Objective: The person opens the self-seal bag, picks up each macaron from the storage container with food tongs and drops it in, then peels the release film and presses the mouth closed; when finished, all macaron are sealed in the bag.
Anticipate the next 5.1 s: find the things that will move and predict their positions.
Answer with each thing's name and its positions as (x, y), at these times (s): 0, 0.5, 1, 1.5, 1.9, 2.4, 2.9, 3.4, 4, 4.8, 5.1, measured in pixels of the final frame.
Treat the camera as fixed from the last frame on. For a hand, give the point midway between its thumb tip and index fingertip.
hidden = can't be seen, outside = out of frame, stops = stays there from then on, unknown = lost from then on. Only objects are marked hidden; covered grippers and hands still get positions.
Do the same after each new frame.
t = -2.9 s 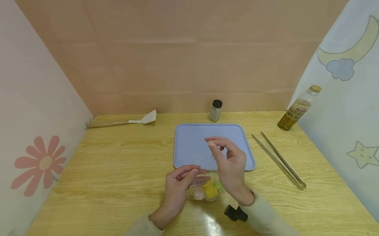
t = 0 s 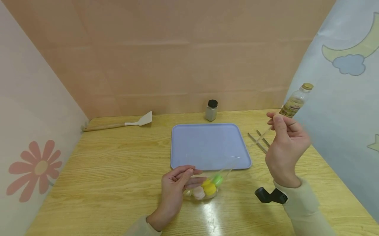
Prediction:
thin translucent release film strip: (260, 138) (267, 146) (276, 163) hidden hidden hidden hidden hidden hidden hidden hidden
left hand: (197, 171) (198, 171) (197, 171) (197, 171) (197, 171) (197, 171) (197, 171) (196, 170) (191, 168) (186, 159) (185, 159)
right hand: (280, 115) (275, 126) (277, 139) (272, 143) (267, 146) (264, 144) (265, 137) (238, 158) (229, 166) (229, 163) (229, 162)

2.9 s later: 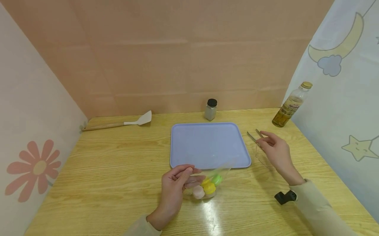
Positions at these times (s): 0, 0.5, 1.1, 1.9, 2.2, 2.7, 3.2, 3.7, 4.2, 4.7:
left hand: (196, 170) (196, 169) (191, 167) (186, 159) (185, 158) (182, 159) (182, 161) (182, 165) stops
right hand: (264, 136) (237, 157) (229, 165) (229, 161) (229, 160) (230, 160) (230, 161) (232, 163) (233, 166) (233, 166)

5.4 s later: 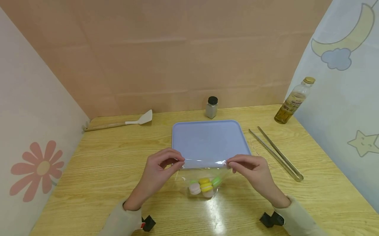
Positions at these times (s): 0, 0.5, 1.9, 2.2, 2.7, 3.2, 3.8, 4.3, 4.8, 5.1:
clear self-seal bag of macarons: (204, 179) (203, 179) (203, 178) (204, 178) (203, 179) (204, 181) (202, 180) (201, 180) (192, 178) (174, 180)
left hand: (185, 165) (185, 165) (189, 163) (189, 163) (200, 165) (208, 170) (193, 170) (184, 173) (170, 174) (149, 176)
right hand: (235, 166) (233, 167) (229, 163) (226, 163) (215, 166) (212, 170) (229, 169) (230, 171) (220, 171) (200, 174)

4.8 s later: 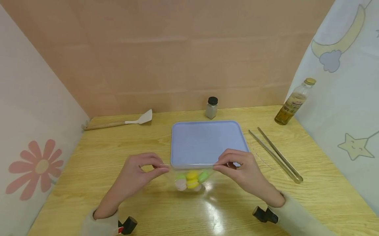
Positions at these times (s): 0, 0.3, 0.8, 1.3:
clear self-seal bag of macarons: (191, 178) (173, 180) (147, 178) hidden
left hand: (169, 174) (147, 176) (122, 166) unknown
right hand: (218, 171) (198, 175) (167, 166) unknown

